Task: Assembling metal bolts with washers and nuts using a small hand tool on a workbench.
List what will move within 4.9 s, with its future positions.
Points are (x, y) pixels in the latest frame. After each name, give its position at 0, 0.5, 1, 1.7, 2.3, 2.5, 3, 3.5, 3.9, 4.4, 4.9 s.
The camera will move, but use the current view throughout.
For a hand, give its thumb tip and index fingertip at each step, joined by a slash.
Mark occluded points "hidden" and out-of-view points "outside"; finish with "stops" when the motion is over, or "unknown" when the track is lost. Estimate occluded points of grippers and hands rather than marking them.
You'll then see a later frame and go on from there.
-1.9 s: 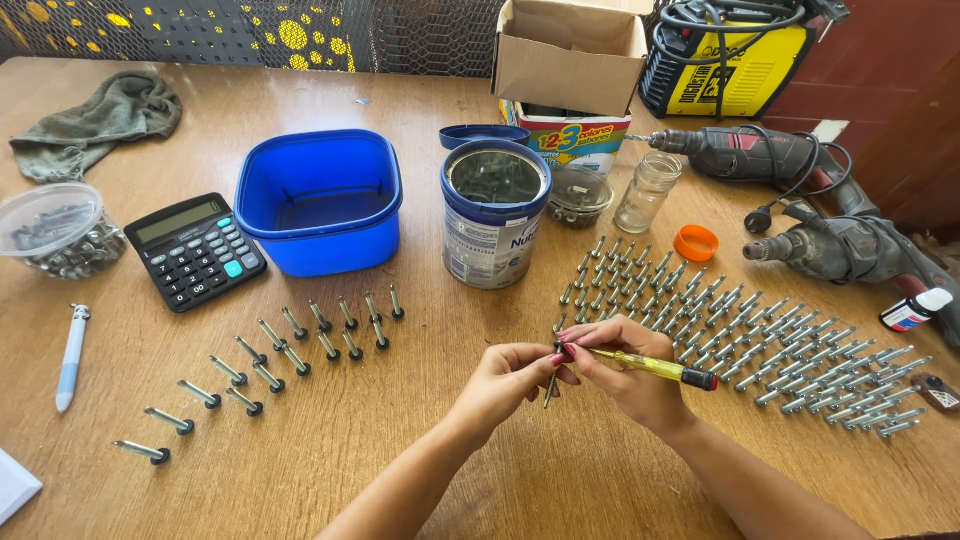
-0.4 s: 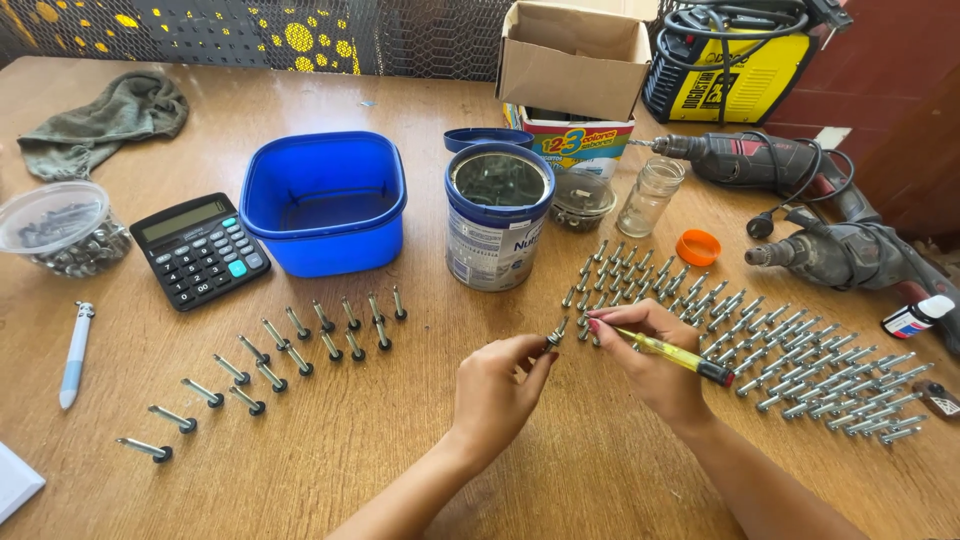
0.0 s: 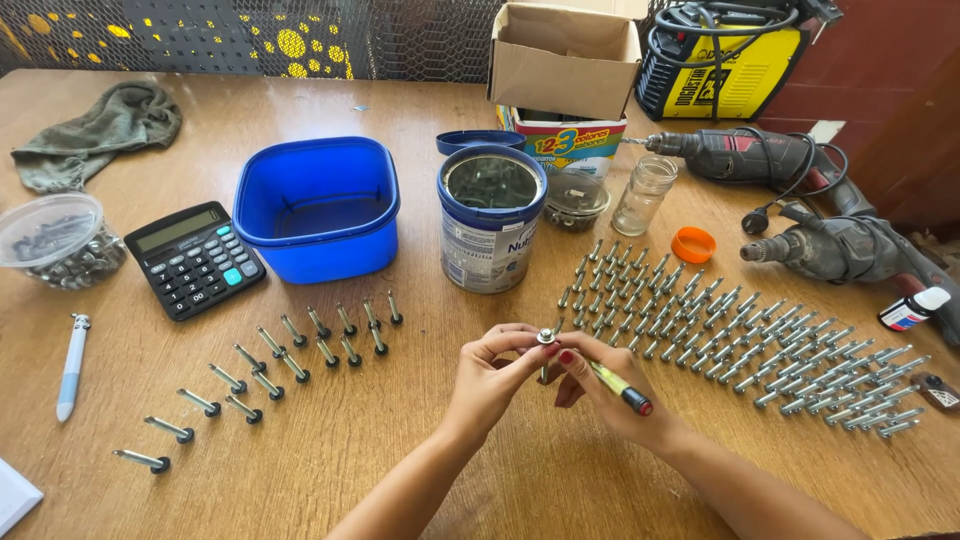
yellow screwdriver with black and red cap: (609, 380) (602, 395) (602, 390) (590, 253) (499, 201) (462, 201) (403, 348) (574, 326) (596, 385) (585, 399) (620, 366)
metal bolt with black washer: (545, 354) (554, 360) (567, 370) (527, 208) hidden hidden hidden hidden hidden hidden hidden
metal bolt with black washer: (377, 337) (377, 337) (377, 337) (377, 337) (377, 337) (377, 337) (375, 336) (505, 276) (538, 321) (516, 336) (526, 354)
left hand: (551, 350)/(550, 344) (562, 362)/(561, 344) (573, 377)/(575, 361) (567, 394)/(566, 379) (565, 406)/(559, 411) (563, 406)/(557, 412) (603, 437)/(568, 441) (546, 351)/(551, 330) (533, 323)/(545, 313) (517, 323)/(532, 316) (526, 336)/(547, 337)
right hand: (561, 358)/(541, 352) (548, 367)/(538, 368) (553, 375)/(551, 356) (542, 231)/(542, 224) (512, 191)/(492, 196) (425, 179)/(438, 174) (374, 334)/(372, 327) (533, 299)/(539, 287) (555, 355)/(559, 355) (540, 364)/(521, 356) (559, 345)/(555, 325)

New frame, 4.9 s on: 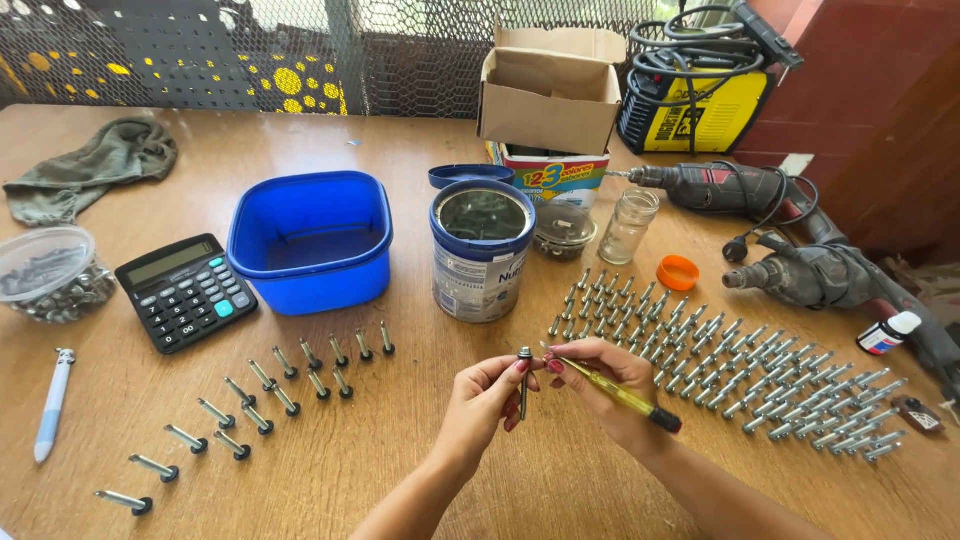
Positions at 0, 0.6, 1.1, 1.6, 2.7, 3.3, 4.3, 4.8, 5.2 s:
yellow screwdriver with black and red cap: (618, 393) (636, 380) (640, 382) (636, 380) (629, 381) stops
metal bolt with black washer: (523, 382) (531, 395) stops
left hand: (524, 364)/(544, 365) (533, 374)/(549, 386) (537, 376)/(555, 384) (535, 377)/(553, 385) (538, 376)/(545, 382) (542, 381)/(541, 386) (542, 383)/(549, 385) stops

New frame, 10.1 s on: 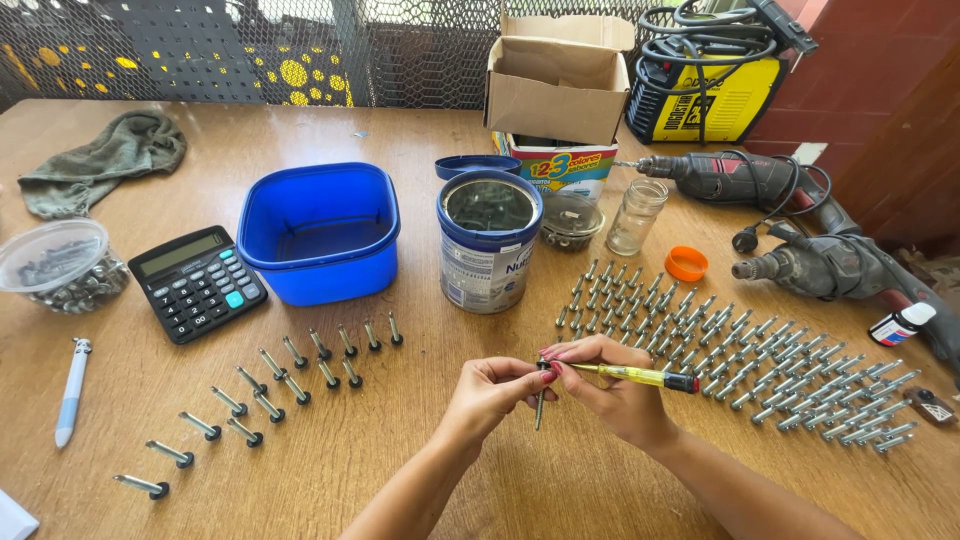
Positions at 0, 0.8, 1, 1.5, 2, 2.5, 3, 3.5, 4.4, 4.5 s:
metal bolt with black washer: (540, 395) (540, 391) (538, 391) (536, 392) (538, 390) (535, 388) (533, 388) (540, 390) (541, 361) (534, 356)
left hand: (552, 377)/(554, 380) (546, 370)/(558, 377) (544, 371)/(555, 375) (547, 372)/(551, 379) (544, 371)/(561, 376) (548, 370)/(558, 371) (553, 375)/(554, 371) (547, 373)/(559, 378) (549, 372)/(551, 365) (545, 363)/(546, 358)
right hand: (558, 371)/(556, 364) (561, 368)/(559, 361) (561, 369)/(559, 362) (559, 370)/(556, 364) (561, 366)/(558, 360) (561, 367)/(559, 360) (560, 370)/(556, 362) (562, 367)/(559, 360) (567, 360)/(568, 351) (567, 356)/(567, 344)

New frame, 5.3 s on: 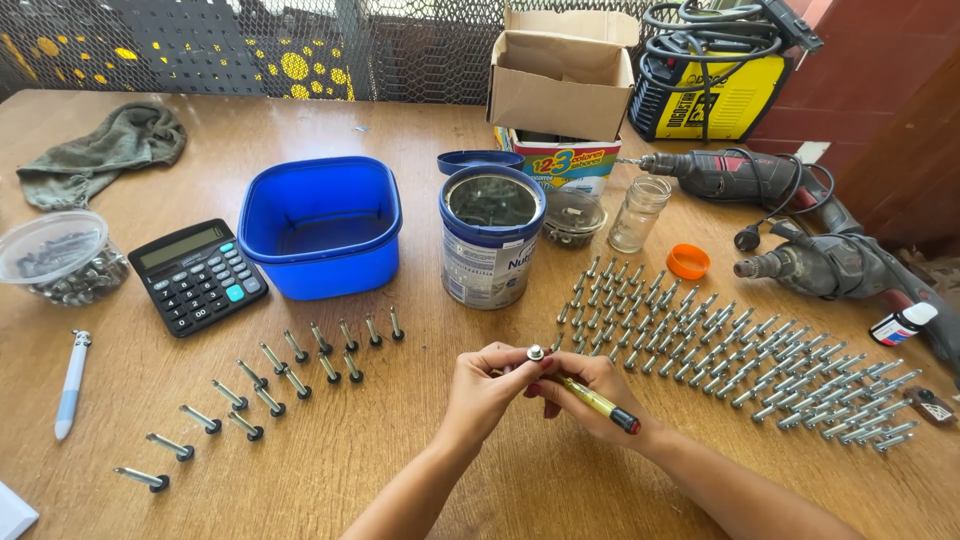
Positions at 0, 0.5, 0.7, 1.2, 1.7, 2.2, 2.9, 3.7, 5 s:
yellow screwdriver with black and red cap: (591, 399) (597, 394) (595, 387) (620, 365) (631, 355) (630, 359) (632, 358) (628, 360) (622, 365)
metal bolt with black washer: (534, 359) (536, 362) (534, 358) (529, 370) (535, 379) (534, 381) (535, 383) (534, 388) (533, 392)
left hand: (548, 363)/(546, 361) (543, 358)/(549, 355) (536, 353)/(550, 345) (531, 350)/(549, 350) (537, 357)/(556, 361) (540, 362)/(558, 368) (541, 362)/(559, 368) (542, 366)/(555, 374) (550, 368)/(556, 382)
right hand: (534, 387)/(527, 383) (533, 384)/(529, 378) (535, 378)/(526, 381) (563, 354)/(553, 334) (568, 362)/(566, 348) (564, 363)/(561, 351) (566, 363)/(563, 351) (561, 364)/(559, 356) (557, 368)/(555, 362)

